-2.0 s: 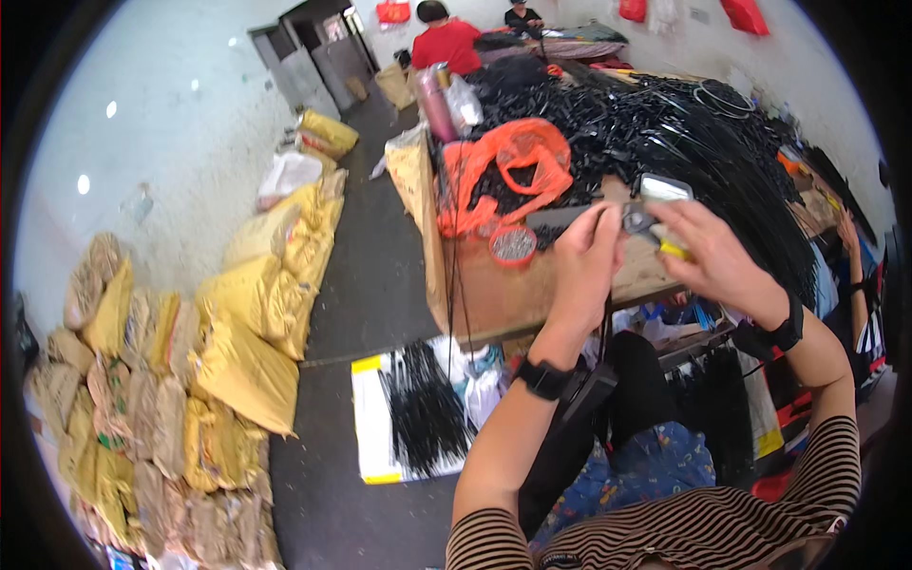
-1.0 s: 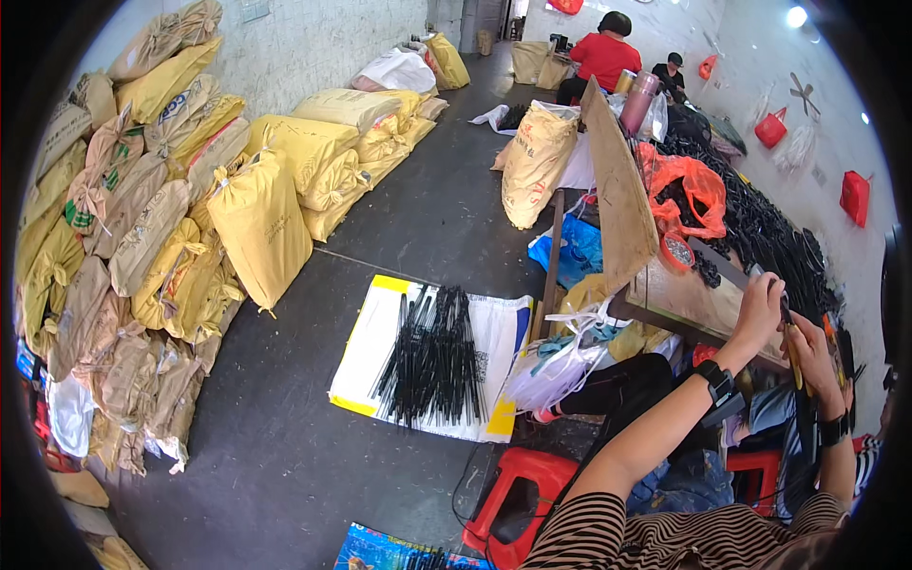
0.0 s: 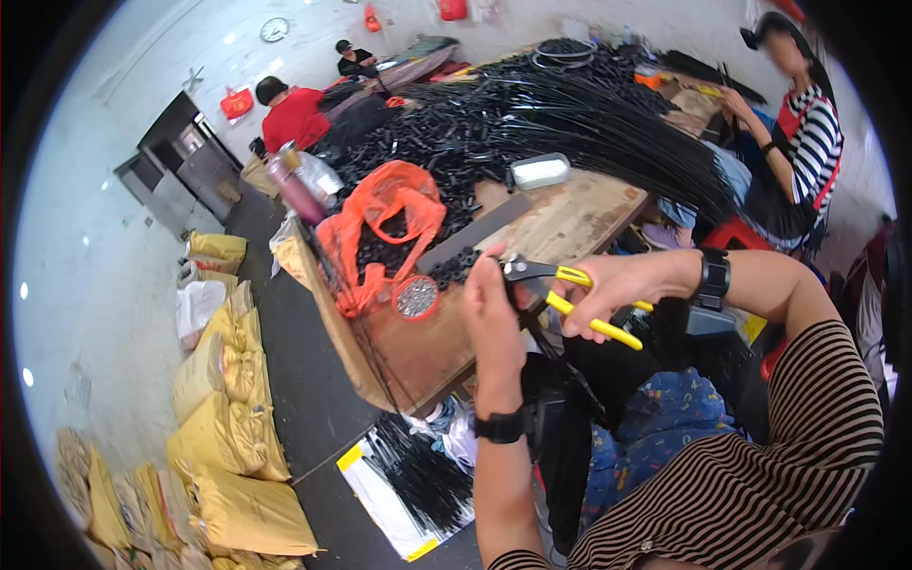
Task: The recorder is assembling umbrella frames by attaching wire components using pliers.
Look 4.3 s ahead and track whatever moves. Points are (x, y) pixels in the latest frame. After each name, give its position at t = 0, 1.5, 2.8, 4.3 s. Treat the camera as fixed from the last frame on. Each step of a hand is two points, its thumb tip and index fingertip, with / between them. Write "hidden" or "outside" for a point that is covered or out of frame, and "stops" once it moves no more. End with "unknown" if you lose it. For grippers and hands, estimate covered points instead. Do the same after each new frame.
yellow-handled pliers: (559, 286) (562, 270) (555, 267) (465, 263)
bunch of black umbrella ribs: (549, 342) (541, 320) (534, 322) (481, 367)
left hand: (488, 258)/(507, 246) (486, 251)/(503, 245) (485, 257)/(505, 253) (391, 322)/(412, 309)
right hand: (568, 329)/(563, 318) (584, 273)/(563, 288) (572, 252)/(553, 279) (491, 284)/(480, 266)

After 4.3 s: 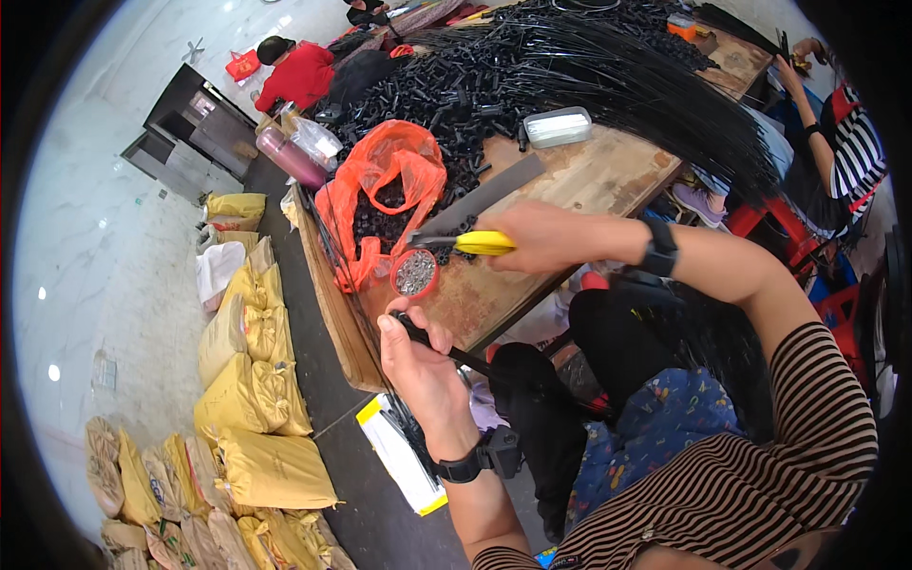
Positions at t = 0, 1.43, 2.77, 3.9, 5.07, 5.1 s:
yellow-handled pliers: (467, 242) (438, 228) (629, 144) hidden hidden hidden
bunch of black umbrella ribs: (477, 365) (491, 343) hidden hidden hidden hidden
left hand: (380, 319)/(405, 299) (416, 286)/(436, 266) (615, 154)/(618, 160) (754, 135)/(751, 146) (790, 144)/(786, 157) (791, 144)/(786, 157)
right hand: (496, 266)/(485, 244) (448, 268)/(437, 262) (618, 161)/(623, 157) (706, 173)/(703, 167) (750, 183)/(741, 169) (749, 182)/(740, 169)

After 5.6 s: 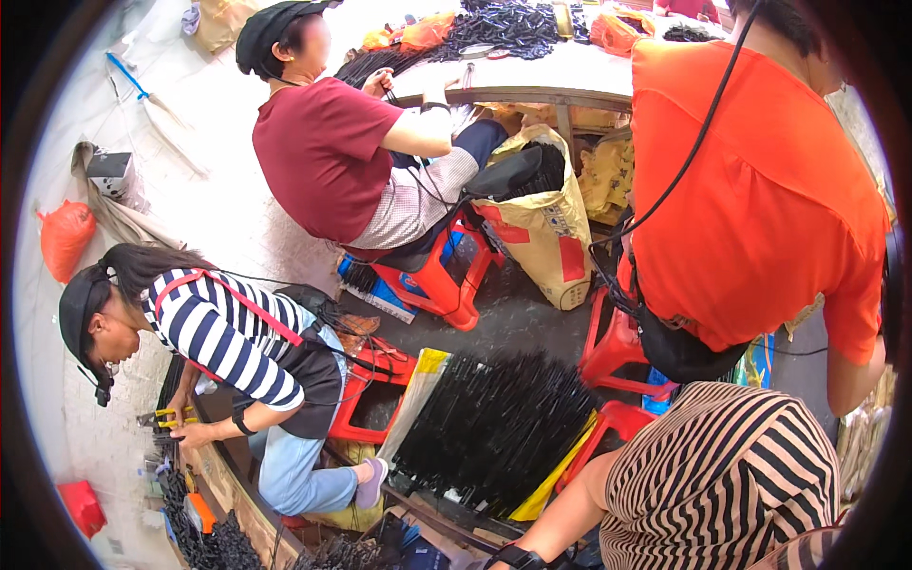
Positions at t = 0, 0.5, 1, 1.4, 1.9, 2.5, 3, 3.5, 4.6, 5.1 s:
yellow-handled pliers: hidden hidden hidden outside hidden hidden hidden outside outside (417, 361)
left hand: outside/(331, 563) outside outside outside unknown

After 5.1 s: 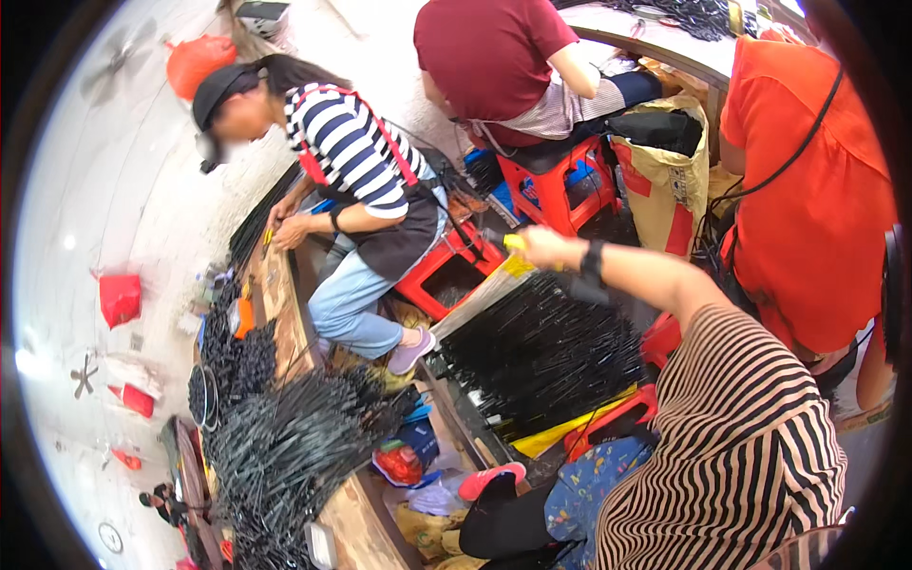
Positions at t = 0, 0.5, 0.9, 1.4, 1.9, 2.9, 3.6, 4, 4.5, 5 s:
yellow-handled pliers: (512, 242) (541, 123) (556, 333) (393, 549) outside outside outside outside outside outside
left hand: outside (293, 530)/(299, 514) (280, 514)/(286, 499) outside outside outside outside outside outside outside
right hand: (510, 253)/(520, 249) (548, 122)/(551, 121) (558, 343)/(568, 342) (395, 555)/(407, 556) outside outside outside outside outside outside

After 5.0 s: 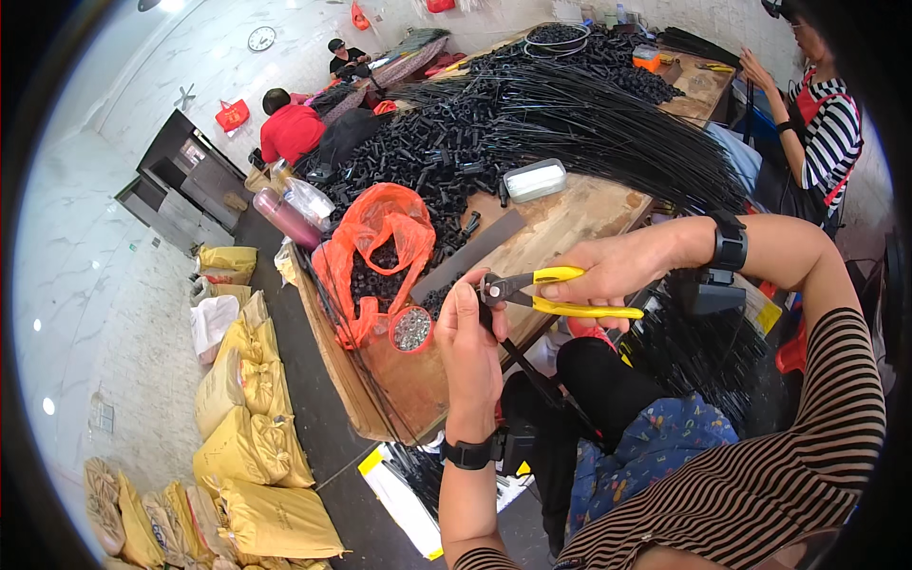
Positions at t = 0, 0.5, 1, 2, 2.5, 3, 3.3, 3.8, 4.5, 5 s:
yellow-handled pliers: (543, 291) (548, 231) (505, 243) (515, 221) (504, 227) (522, 206) (528, 203) (531, 202) (502, 228) (537, 273)
bunch of black umbrella ribs: (523, 363) (504, 373) (517, 357) (538, 329) (531, 335) (545, 332) (547, 330) (551, 327) (530, 338) (520, 348)
left hand: (462, 284)/(486, 272) (420, 313)/(445, 296) (439, 291)/(461, 277) (484, 252)/(505, 244) (470, 254)/(493, 250) (489, 255)/(510, 239) (490, 253)/(514, 237) (498, 252)/(517, 238) (486, 261)/(510, 243) (446, 279)/(479, 276)
right hand: (546, 294)/(568, 313) (564, 256)/(559, 240) (533, 252)/(521, 242) (521, 240)/(517, 210) (518, 252)/(508, 233) (516, 254)/(502, 236) (522, 254)/(511, 233) (523, 251)/(512, 231) (512, 266)/(501, 241) (543, 280)/(556, 291)

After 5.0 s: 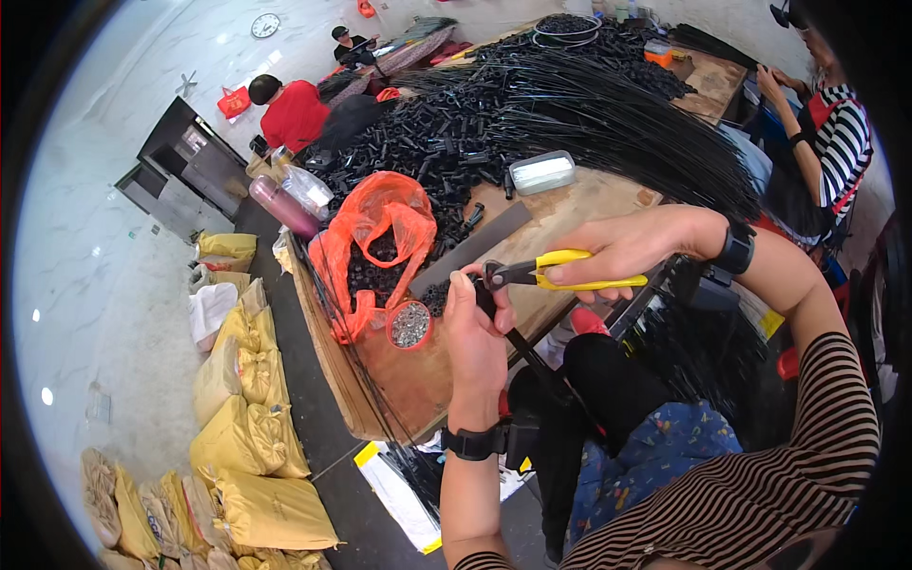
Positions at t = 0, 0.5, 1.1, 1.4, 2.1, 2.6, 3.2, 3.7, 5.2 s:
yellow-handled pliers: (546, 271) (550, 267) (544, 268) (545, 279) (527, 266) (546, 241) (519, 307) (475, 290) (506, 235)
bunch of black umbrella ribs: (524, 349) (528, 348) (526, 349) (522, 352) (527, 358) (527, 376) (487, 378) (491, 380) (520, 347)
left hand: (447, 274)/(483, 271) (462, 267)/(495, 266) (468, 270)/(492, 274) (452, 276)/(485, 274) (459, 273)/(486, 275) (468, 322)/(502, 309) (399, 333)/(426, 307) (401, 324)/(439, 305) (459, 273)/(480, 259)
right hand: (552, 278)/(564, 290) (552, 266)/(559, 284) (546, 274)/(570, 278) (544, 282)/(560, 292) (540, 284)/(556, 267) (542, 251)/(555, 267) (521, 323)/(526, 330) (487, 319)/(486, 306) (514, 261)/(518, 259)

